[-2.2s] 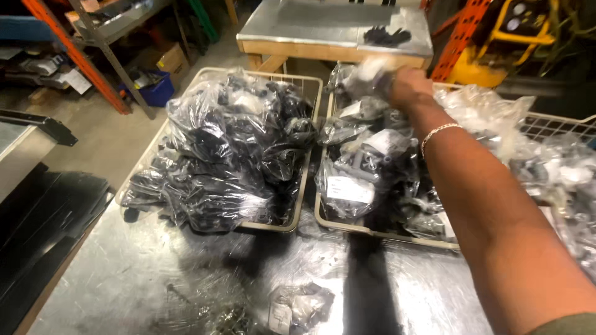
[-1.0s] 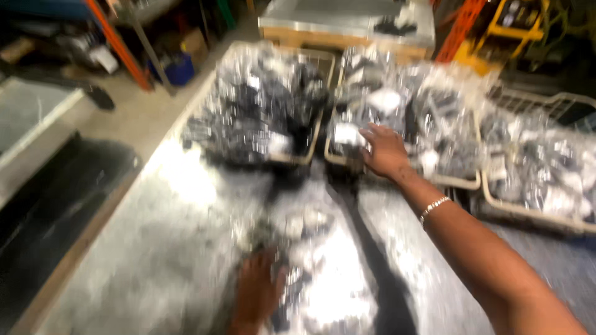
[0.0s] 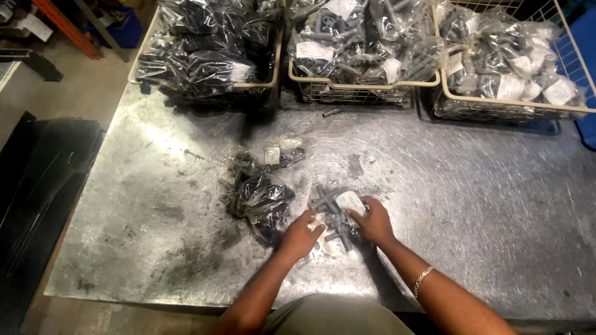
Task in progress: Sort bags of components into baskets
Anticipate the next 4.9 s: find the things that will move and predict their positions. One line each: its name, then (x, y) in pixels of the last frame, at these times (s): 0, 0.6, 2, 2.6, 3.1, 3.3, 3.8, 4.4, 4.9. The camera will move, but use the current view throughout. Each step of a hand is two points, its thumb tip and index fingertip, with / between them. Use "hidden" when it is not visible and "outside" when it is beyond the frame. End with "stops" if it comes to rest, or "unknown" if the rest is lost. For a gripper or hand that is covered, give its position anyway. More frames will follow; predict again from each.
labelled bag of grey tee fittings: (336, 218) (338, 213) (357, 207) (354, 220) (342, 221) (348, 219) (356, 204) (356, 203) (349, 187)
left hand: (324, 226)/(314, 213) (313, 235)/(307, 222) (333, 185)/(332, 185) (345, 218)/(346, 216) (326, 191)/(320, 186) (341, 200)/(353, 205) (343, 218)/(345, 216) (317, 186)/(357, 211) (358, 208)/(298, 176)
right hand: (345, 212)/(356, 202) (346, 264)/(346, 231) (396, 174)/(389, 172) (355, 220)/(354, 192) (358, 207)/(357, 217) (361, 199)/(354, 187) (371, 178)/(367, 180) (376, 188)/(372, 191) (372, 167)/(368, 163)

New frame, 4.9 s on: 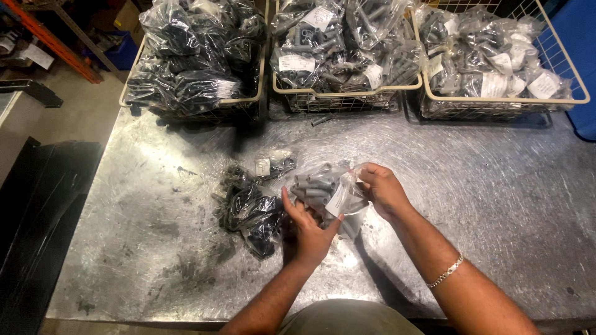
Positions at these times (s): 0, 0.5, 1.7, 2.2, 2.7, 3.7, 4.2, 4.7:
labelled bag of grey tee fittings: (331, 197) (331, 200) (338, 72) outside outside outside hidden hidden
clear bag of black fittings: (253, 218) (253, 218) (253, 218) (253, 218) (253, 218) (255, 220) (275, 223) (329, 221)
left hand: (344, 218)/(282, 189) (333, 217)/(288, 189) (316, 204)/(290, 181) (303, 213)/(282, 198) (305, 210)/(296, 199) (227, 228)/(226, 221) (258, 221)/(239, 226) (303, 231)/(303, 208)
right hand: (356, 175)/(352, 171) (357, 179)/(352, 173) (362, 72)/(362, 74) outside outside (262, 221)/(264, 184) (293, 217)/(292, 207) (361, 210)/(358, 210)

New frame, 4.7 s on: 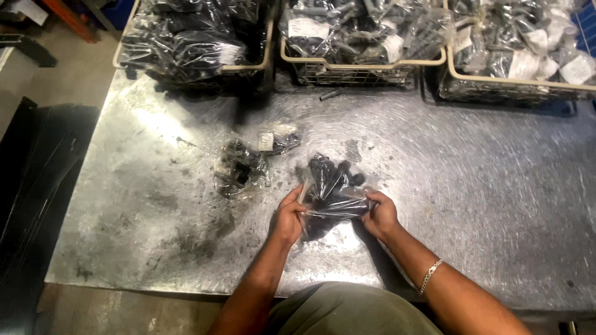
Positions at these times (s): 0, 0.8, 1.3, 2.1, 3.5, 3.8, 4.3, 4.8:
clear bag of black fittings: (331, 198) (334, 189) (326, 231) (333, 222) (311, 202) (314, 193) (309, 186) (301, 199)
small black elbow fitting: hidden hidden (372, 204) (376, 201) (324, 224) (336, 208) (332, 186) hidden
left hand: (304, 208)/(305, 184) (289, 180)/(310, 186) (314, 201)/(313, 207) (328, 189)/(334, 187) (290, 156)/(282, 160) (297, 162)/(291, 167) (313, 173)/(305, 175) (305, 175)/(297, 176)
right hand: (365, 189)/(362, 189) (380, 178)/(372, 178) (349, 238)/(358, 246) (373, 210)/(375, 191) (326, 232)/(322, 226) (329, 218)/(329, 200) (326, 195)/(328, 176) (317, 203)/(305, 177)

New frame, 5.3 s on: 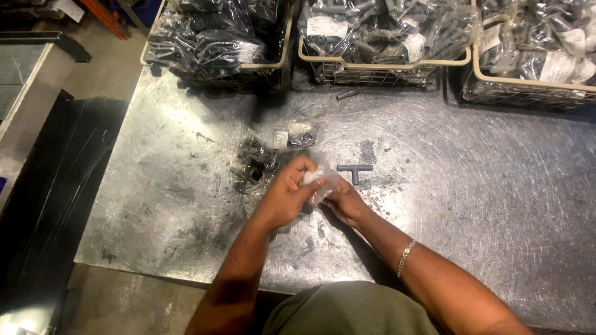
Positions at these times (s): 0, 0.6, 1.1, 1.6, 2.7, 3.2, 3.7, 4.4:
clear bag of black fittings: (311, 181) (316, 223) (331, 209) (295, 197) (335, 205) (335, 177) (340, 168) (321, 168)
left hand: (327, 183)/(315, 177) (334, 167)/(325, 159) (349, 188)/(338, 184) (364, 182)/(352, 181) (338, 179)/(330, 178) (299, 174)/(295, 181) (323, 193)/(314, 198) (272, 186)/(274, 190)
right hand: (322, 190)/(320, 174) (319, 199)/(314, 201) (328, 200)/(319, 210) (334, 194)/(323, 199) (356, 190)/(349, 187) (362, 171)/(358, 172) (375, 159)/(377, 166) (345, 179)/(346, 170)

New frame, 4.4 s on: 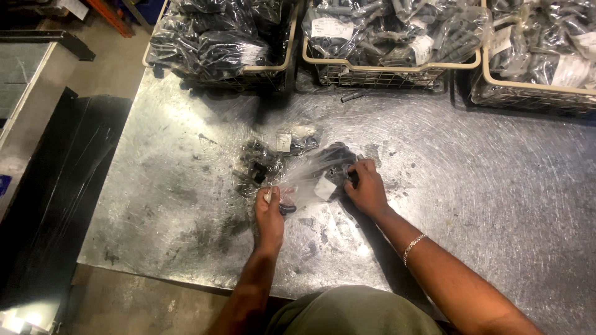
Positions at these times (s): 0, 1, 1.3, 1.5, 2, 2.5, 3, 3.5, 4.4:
clear bag of black fittings: (323, 172) (317, 189) (321, 193) (325, 193) (315, 193) (311, 198) (308, 202) stops
left hand: (273, 190)/(275, 194) (278, 185)/(273, 188) (271, 184)/(272, 189) (286, 192)/(286, 195) (268, 185)/(269, 189) (267, 182)/(270, 185) (275, 200)/(273, 198) (268, 193)/(273, 198) (271, 194)/(274, 200)
right hand: (347, 183)/(348, 173) (350, 192)/(350, 190) (353, 198)/(357, 197) (357, 197)/(360, 195) (345, 187)/(343, 183) (347, 204)/(352, 186) (349, 214)/(350, 215) (355, 197)/(360, 205) (356, 198)/(353, 197)

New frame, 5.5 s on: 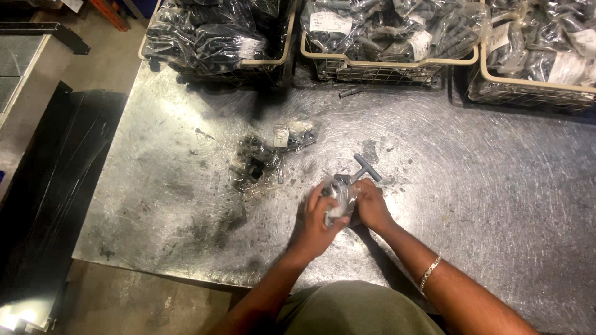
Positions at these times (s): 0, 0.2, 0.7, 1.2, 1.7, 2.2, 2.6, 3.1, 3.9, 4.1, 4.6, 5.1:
clear bag of black fittings: (338, 198) (344, 201) (349, 213) (331, 195) (333, 209) (331, 199) (337, 196) (346, 203) (302, 92) outside outside outside
left hand: (344, 217)/(336, 208) (352, 222)/(347, 211) (315, 193)/(341, 205) (345, 212)/(309, 194) (330, 225)/(323, 224) (287, 192)/(340, 215) (312, 193)/(321, 181) (341, 219)/(347, 223) (279, 174)/(268, 160) (263, 179)/(253, 169) (263, 172)/(252, 164) (252, 169)/(243, 158)
right hand: (354, 193)/(347, 194) (359, 191)/(347, 187) (358, 187)/(361, 192) (352, 173)/(349, 168) (354, 190)/(350, 192) (352, 196)/(349, 203) (357, 190)/(350, 185) (353, 183)/(349, 180) (311, 70)/(311, 78) outside outside (277, 12)/outside

